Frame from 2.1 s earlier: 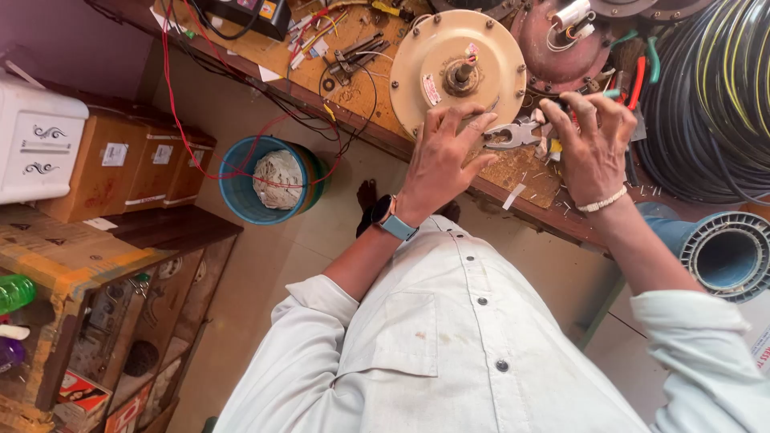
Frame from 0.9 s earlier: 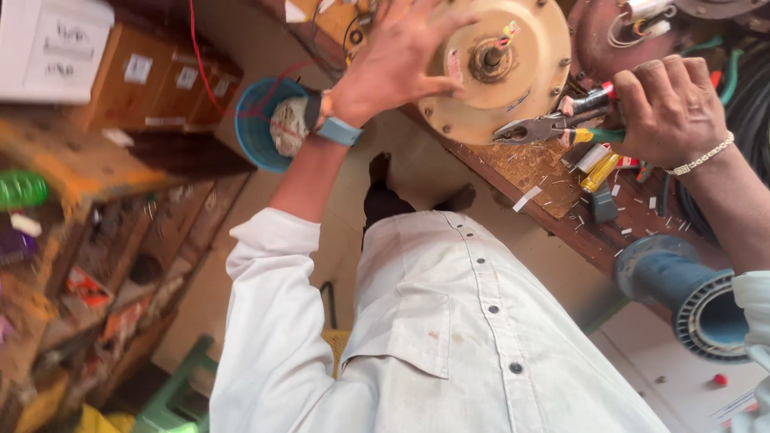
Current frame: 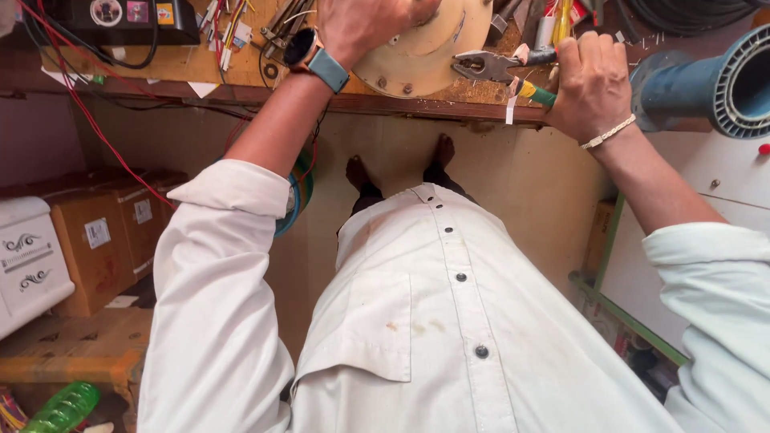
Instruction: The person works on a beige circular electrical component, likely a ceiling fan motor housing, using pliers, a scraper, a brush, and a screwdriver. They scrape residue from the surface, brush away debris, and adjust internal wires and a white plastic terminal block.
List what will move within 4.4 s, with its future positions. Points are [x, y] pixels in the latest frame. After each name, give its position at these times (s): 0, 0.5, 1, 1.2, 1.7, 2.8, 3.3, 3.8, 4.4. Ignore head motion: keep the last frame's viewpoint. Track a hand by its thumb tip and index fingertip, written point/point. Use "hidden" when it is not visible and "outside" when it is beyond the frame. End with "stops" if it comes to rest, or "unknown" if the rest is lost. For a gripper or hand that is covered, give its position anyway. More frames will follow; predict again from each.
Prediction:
beige fan motor housing: [419, 30] [419, 85] [434, 52] [451, 62] [436, 6] outside [429, 8] [429, 7] [414, 16]
pliers with green and red taped handles: [525, 75] [530, 122] [584, 134] [573, 127] [571, 108] [565, 77] [573, 61] [520, 68] [510, 54]
left hand: outside/[396, 4] [455, 65]/outside [464, 13]/outside [484, 51]/outside outside outside outside [406, 44]/[380, 11] [439, 96]/[433, 74]
right hand: [530, 81]/[565, 67] [519, 162]/[519, 127] [563, 151]/[556, 135] [554, 154]/[548, 134] [549, 116]/[545, 102] [541, 116]/[540, 83] [548, 102]/[553, 70] [541, 97]/[524, 30] [545, 54]/[518, 20]

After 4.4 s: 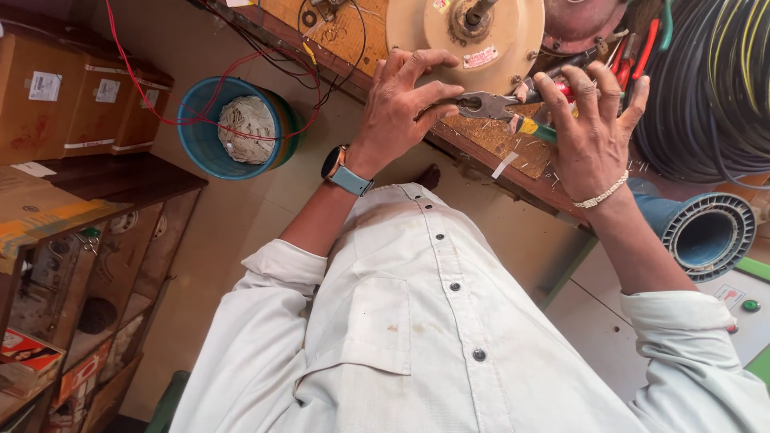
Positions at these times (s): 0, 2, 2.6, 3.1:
beige fan motor housing: [466, 34] hidden [480, 58] [482, 41]
pliers with green and red taped handles: [527, 111] [503, 169] [566, 243] [564, 181]
right hand: [554, 125]/[546, 84] [518, 207]/[534, 180] [546, 259]/[557, 221] [529, 210]/[549, 168]

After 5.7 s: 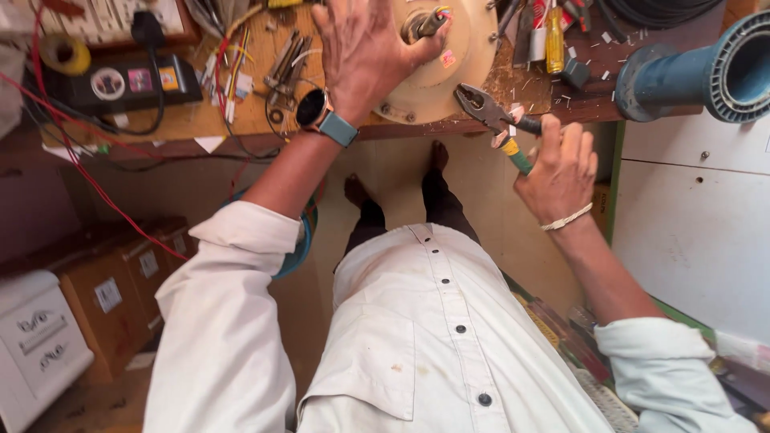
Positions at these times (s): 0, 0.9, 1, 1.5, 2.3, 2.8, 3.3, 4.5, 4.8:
beige fan motor housing: [421, 46] [434, 6] [435, 8] [427, 18] [427, 18] [427, 18] [427, 18] [418, 29] [420, 25]
pliers with green and red taped handles: [513, 132] [601, 74] [611, 54] [624, 42] stops
flat metal scraper blade: hidden hidden hidden hidden outside [499, 29] [478, 43] [497, 44] [485, 24]
left hand: [442, 28]/outside outside [424, 5]/outside [365, 42]/outside [303, 78]/[324, 86] [338, 63]/[353, 78] [358, 40]/[361, 51] outside [344, 26]/outside
right hand: [535, 152]/[545, 119] [586, 94]/[620, 75] [601, 67]/[633, 48] [535, 12]/outside outside [563, 42]/[528, 31] [497, 68]/[493, 21] [501, 81]/[507, 22] [495, 70]/[491, 20]

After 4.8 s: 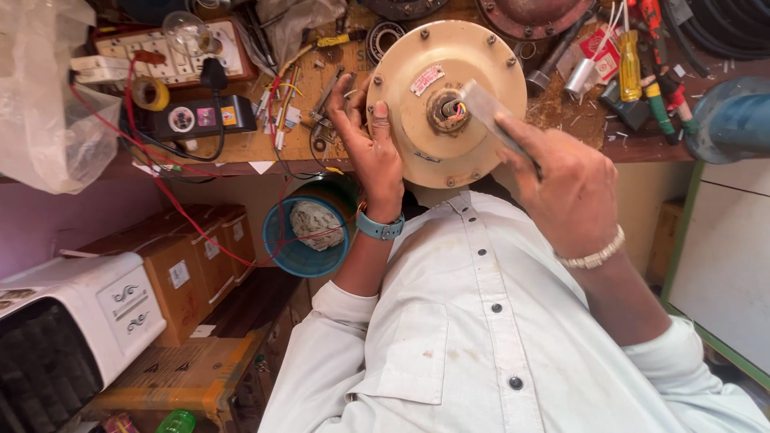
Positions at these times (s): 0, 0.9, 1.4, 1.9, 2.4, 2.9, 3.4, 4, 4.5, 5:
beige fan motor housing: [446, 105] [443, 104] [450, 106] [446, 108] [444, 105] [450, 108] [443, 113] [448, 121] [446, 123] [436, 111]
flat metal scraper blade: [499, 123] [494, 110] [514, 115] [507, 103] [483, 95] [512, 116] [512, 122] [541, 139] [516, 168] [482, 149]
left hand: [379, 106]/[344, 80] [372, 109]/[323, 81] [374, 108]/[319, 81] [372, 106]/[309, 82] [372, 114]/[310, 90] [377, 111]/[315, 85] [369, 111]/[361, 83] [441, 127]/[459, 94] [367, 134]/[383, 100] [396, 166]/[364, 131]
right hand: [506, 161]/[504, 121] [507, 156]/[500, 120] [521, 149]/[507, 121] [521, 135]/[500, 109] [511, 136]/[490, 111] [522, 151]/[506, 122] [516, 154]/[501, 122] [555, 160]/[551, 129] [528, 186]/[525, 150] [503, 173]/[494, 144]

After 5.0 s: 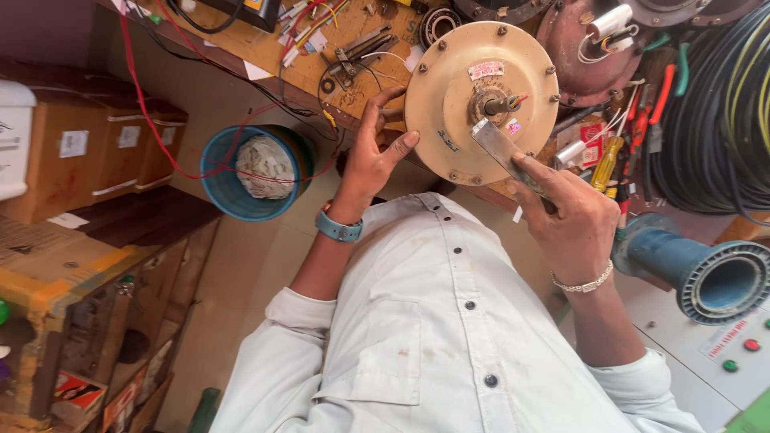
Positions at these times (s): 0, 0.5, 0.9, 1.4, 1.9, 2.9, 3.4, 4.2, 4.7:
flat metal scraper blade: [508, 156] [502, 154] [505, 168] [496, 146] [481, 146] [455, 145] [463, 153] [472, 147] [472, 138]
left hand: [418, 135]/[400, 89] [419, 138]/[401, 91] [421, 143]/[406, 86] [428, 143]/[415, 88] [416, 140]/[412, 90] [386, 135]/[391, 121] [385, 128]/[389, 117] stops
right hand: [513, 186]/[521, 157] [507, 182]/[516, 153] [502, 194]/[515, 162] [493, 187]/[507, 154] [472, 173]/[491, 144] [446, 163]/[467, 136] [452, 173]/[474, 146] [468, 185]/[483, 153] [464, 179]/[477, 144]

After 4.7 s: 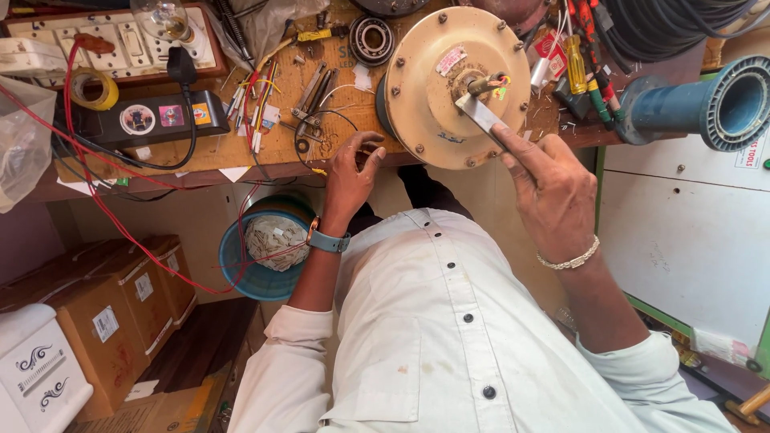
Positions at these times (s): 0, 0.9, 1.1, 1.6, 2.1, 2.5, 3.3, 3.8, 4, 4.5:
beige fan motor housing: [457, 89] [457, 89] [457, 89] [457, 89] [437, 96] [416, 98] [420, 100] stops
flat metal scraper blade: [488, 123] [484, 126] [480, 126] [597, 125] hidden hidden hidden hidden hidden hidden
brush with worn red handle: [585, 19] [585, 19] [585, 19] [585, 19] [585, 19] [572, 14] [602, 35] [457, 106] outside [531, 152]
left hand: [382, 151]/[378, 138] [384, 151]/[381, 140] [388, 151]/[384, 140] [387, 145]/[384, 134] [384, 151]/[362, 125] [377, 154]/[347, 144] [379, 149]/[338, 127] [385, 154]/[319, 152] [391, 152]/[328, 143] [390, 151]/[331, 142]
right hand: [501, 162]/[498, 125] [496, 160]/[491, 122] [489, 163]/[485, 126] [611, 150]/[598, 140] [610, 58]/[612, 47] [563, 59]/[574, 32] [573, 39]/[576, 24] [452, 84]/[431, 85] outside [532, 134]/[492, 109]

